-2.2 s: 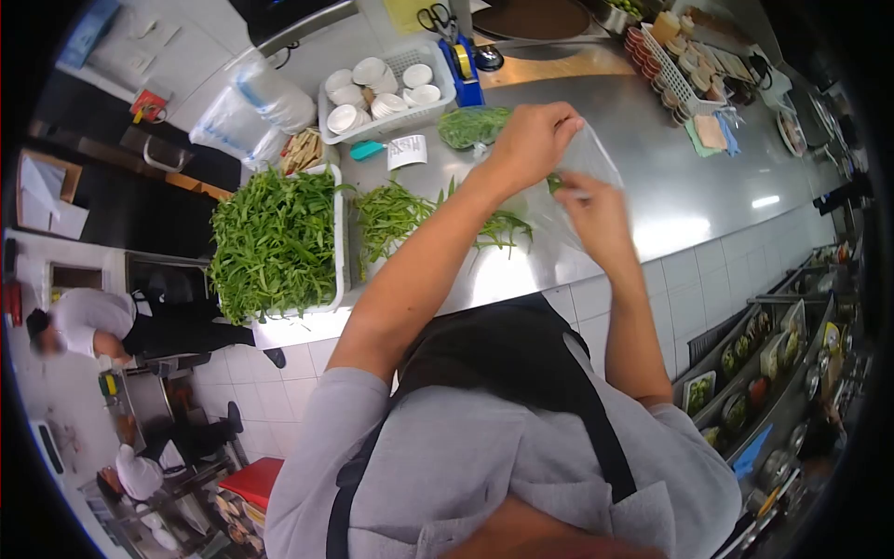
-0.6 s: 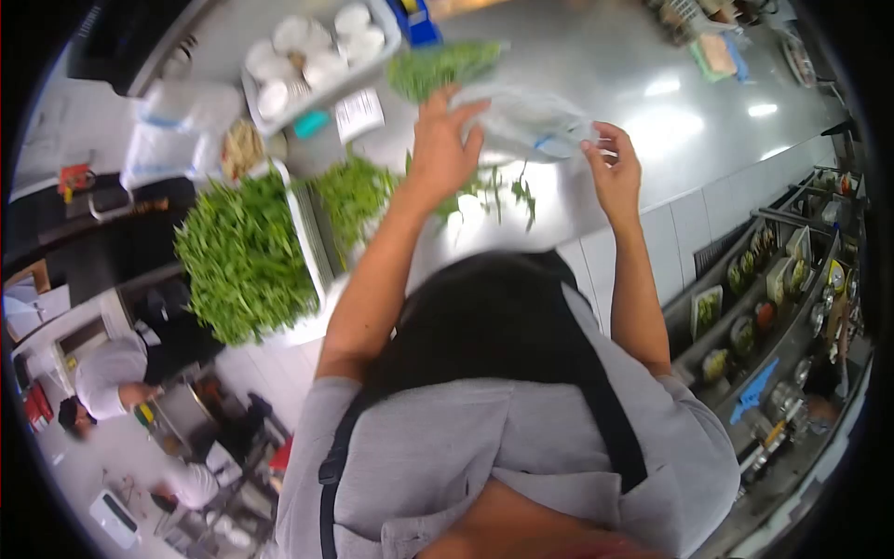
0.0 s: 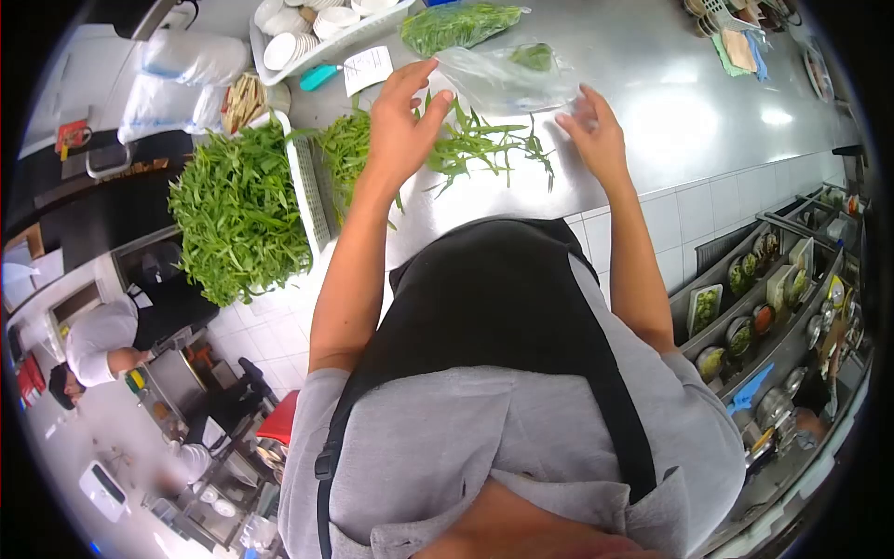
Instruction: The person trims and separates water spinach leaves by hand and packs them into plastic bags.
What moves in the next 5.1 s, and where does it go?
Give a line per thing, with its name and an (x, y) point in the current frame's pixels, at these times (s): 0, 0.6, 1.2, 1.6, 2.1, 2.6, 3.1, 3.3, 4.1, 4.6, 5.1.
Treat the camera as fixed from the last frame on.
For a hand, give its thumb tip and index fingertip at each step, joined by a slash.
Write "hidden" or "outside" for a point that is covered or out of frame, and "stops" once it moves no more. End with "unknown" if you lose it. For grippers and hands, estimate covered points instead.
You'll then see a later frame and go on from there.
clear plastic bag: (508, 80) (508, 80) (508, 80) (508, 80) (521, 84) (554, 80) stops
bunch of water spinach sprigs: (482, 144) (474, 156) (442, 150) (434, 150) (439, 152) (438, 153) (424, 154) (426, 158) (423, 156) (422, 159) (410, 161)
left hand: (448, 95)/(436, 62) (496, 188)/(494, 181) (441, 176)/(447, 170) (440, 174)/(446, 171) (428, 180)/(430, 178) (402, 195)/(399, 190) (395, 186)/(412, 202) (433, 172)/(451, 176) (396, 181)/(427, 171) (386, 173)/(410, 156) (372, 174)/(401, 190)
right hand: (559, 121)/(580, 96) (521, 176)/(518, 177) (469, 159)/(474, 165) (464, 167)/(460, 166) (496, 121)/(503, 112) (495, 161)/(490, 153) (480, 144)/(479, 143) (465, 183)/(461, 182) (477, 144)/(471, 142) (511, 172)/(519, 170) (510, 156)/(521, 154)

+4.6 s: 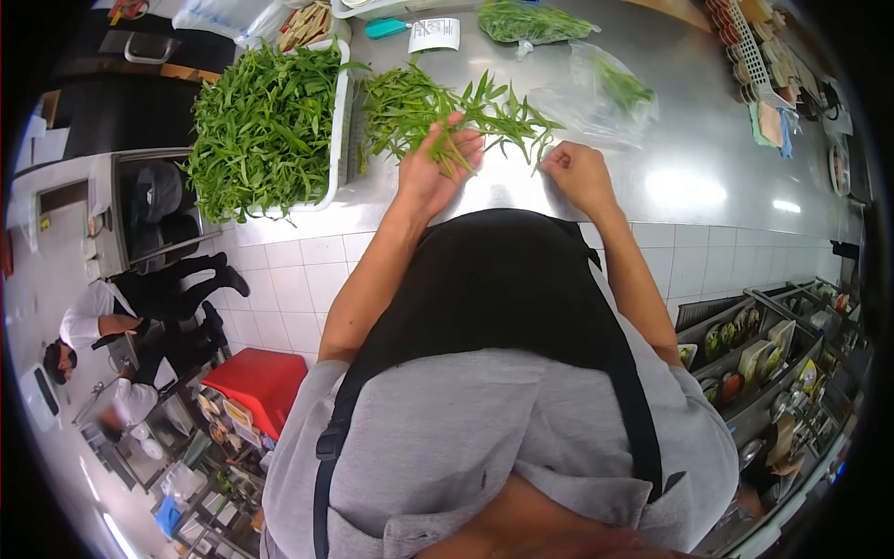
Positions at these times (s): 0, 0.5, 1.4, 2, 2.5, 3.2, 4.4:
bunch of water spinach sprigs: (468, 126) (460, 119) (436, 120) (434, 118) (435, 117) (411, 133) (680, 178)
left hand: (433, 124)/(459, 117) (424, 117)/(447, 141) (403, 127)/(422, 129) (443, 126)/(449, 133) (447, 131)/(448, 143) (409, 126)/(424, 124) (560, 139)/(561, 93)
right hand: (547, 163)/(554, 163) (548, 149)/(558, 151) (527, 132)/(528, 128) (523, 144)/(528, 132) (513, 150)/(524, 140) (497, 114)/(508, 106) (671, 168)/(663, 169)

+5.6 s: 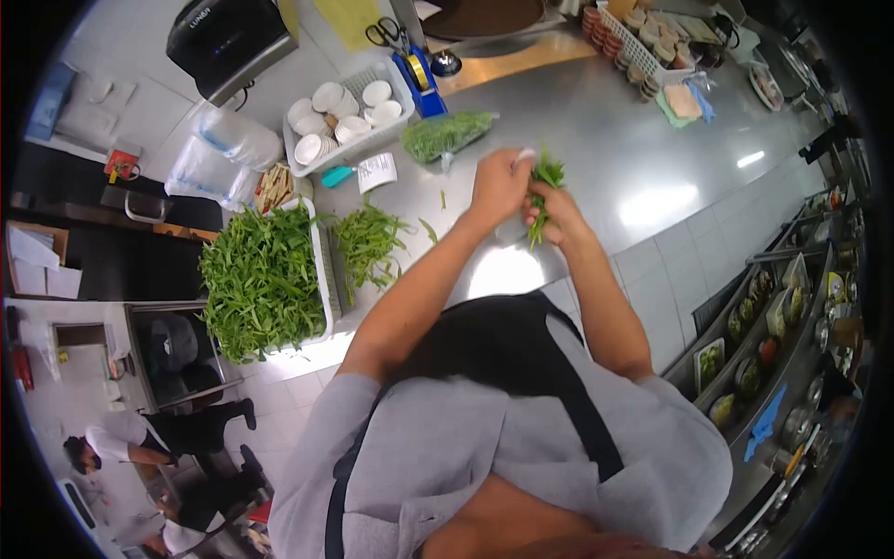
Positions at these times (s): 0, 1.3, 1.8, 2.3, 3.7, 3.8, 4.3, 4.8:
clear plastic bag: (514, 203) (477, 170) (467, 174) (449, 208) (486, 184) (479, 183) (464, 195) (452, 177)
bunch of water spinach sprigs: (545, 189) (468, 162) (454, 169) (435, 201) (435, 201) (458, 192) (454, 205) (450, 200)
left hand: (528, 160)/(521, 169) (446, 185)/(425, 167) (442, 146)/(429, 138) (381, 212)/(356, 188) (462, 207)/(430, 182) (454, 203)/(426, 185) (412, 188)/(416, 192) (397, 159)/(401, 168)
right hand: (529, 183)/(523, 186) (488, 170)/(486, 162) (467, 178)/(465, 159) (461, 278)/(447, 265) (517, 191)/(526, 172) (525, 173)/(525, 168) (507, 168)/(503, 176) (481, 154)/(473, 135)

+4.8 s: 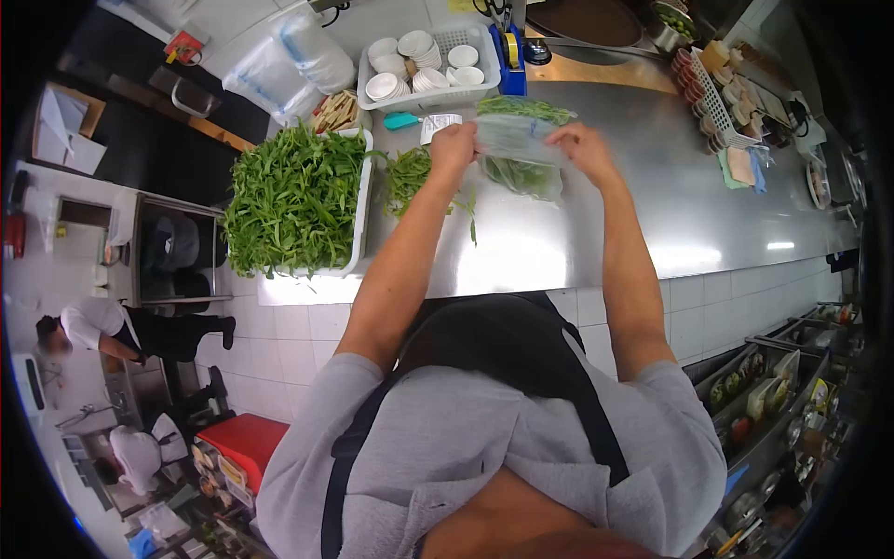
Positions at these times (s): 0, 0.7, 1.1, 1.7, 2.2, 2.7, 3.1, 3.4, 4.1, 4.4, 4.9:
bunch of water spinach sprigs: (520, 175) (537, 151) (510, 172) stops
left hand: (475, 121)/(476, 131) (517, 155)/(524, 136) (488, 211)/(488, 178) (353, 219)/(341, 197) (324, 256)/(315, 245) (312, 251)/(305, 240) (355, 266)/(347, 254) (355, 252)/(344, 237) (343, 238)/(339, 232) (328, 212)/(327, 205) (310, 214)/(321, 209)
right hand: (555, 145)/(551, 125) (553, 171)/(543, 132) (592, 188)/(593, 175) (431, 237)/(421, 222) (353, 183)/(355, 158) (342, 206)/(335, 183) (380, 204)/(379, 184) (349, 203)/(340, 172) (325, 189)/(323, 168) (315, 213)/(302, 181) (333, 207)/(319, 181)

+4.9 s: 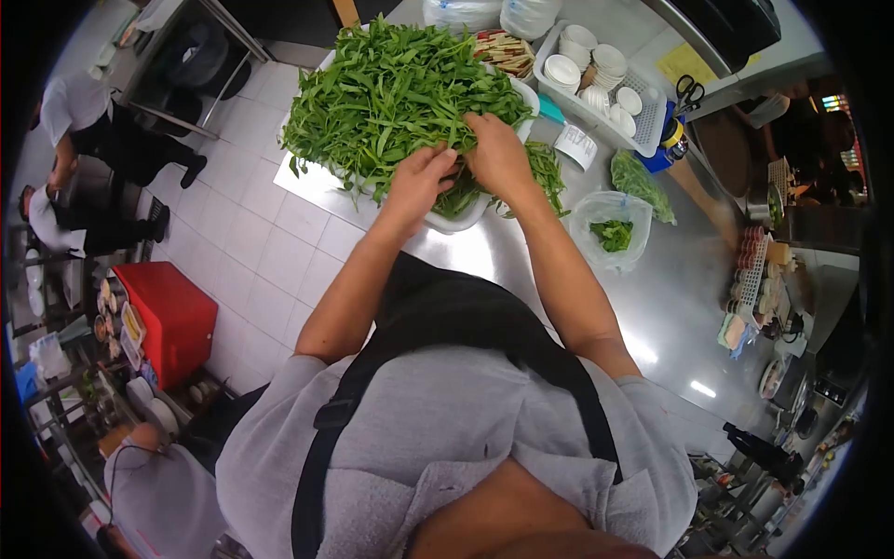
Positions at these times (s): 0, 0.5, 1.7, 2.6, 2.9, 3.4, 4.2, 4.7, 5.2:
long water spinach stalk: hidden (445, 187) (537, 169) (557, 201) (551, 180) (554, 170) (523, 170) (548, 181) (552, 175)
left hand: (450, 150)/(454, 149) (435, 184)/(440, 176) (529, 139)/(531, 137) (557, 183)/(556, 185) (547, 158)/(541, 156) (548, 150)/(543, 151) (518, 143)/(524, 148) (563, 191)/(559, 190) (567, 175)/(563, 178)
right hand: (466, 155)/(468, 117) (512, 165)/(515, 146) (580, 189)/(572, 177) (566, 204)/(561, 197) (565, 207)/(574, 198) (573, 189)/(573, 187) (563, 198)/(563, 195) (569, 197)/(568, 194) (569, 203)/(573, 195)

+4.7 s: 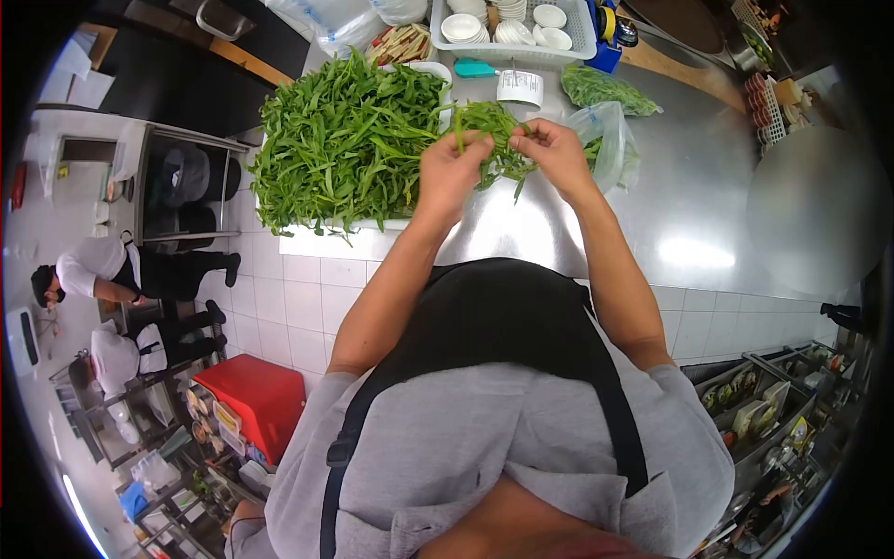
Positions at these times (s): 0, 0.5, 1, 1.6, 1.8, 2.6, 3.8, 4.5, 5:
clear plastic bag: (606, 144) (606, 144) (606, 144) (606, 144) (606, 144) (606, 144) (606, 144) (631, 142) (618, 154)
long water spinach stalk: (478, 137) (480, 129) (437, 105) (429, 119) (453, 125) (499, 140) (590, 149) (598, 134) (593, 135)
left hand: (488, 140)/(488, 140) (487, 122)/(485, 127) (439, 96)/(438, 96) (455, 114)/(450, 120) (475, 127)/(466, 126) (496, 132)/(498, 134) (556, 133)/(541, 112) (592, 113)/(593, 97) (591, 121)/(590, 101)
right hand: (512, 140)/(512, 138) (518, 146)/(522, 135) (523, 152)/(526, 148) (519, 143)/(521, 142) (526, 132)/(522, 132) (516, 148)/(511, 138) (581, 145)/(581, 144) (607, 149)/(609, 147) (602, 156)/(601, 150)

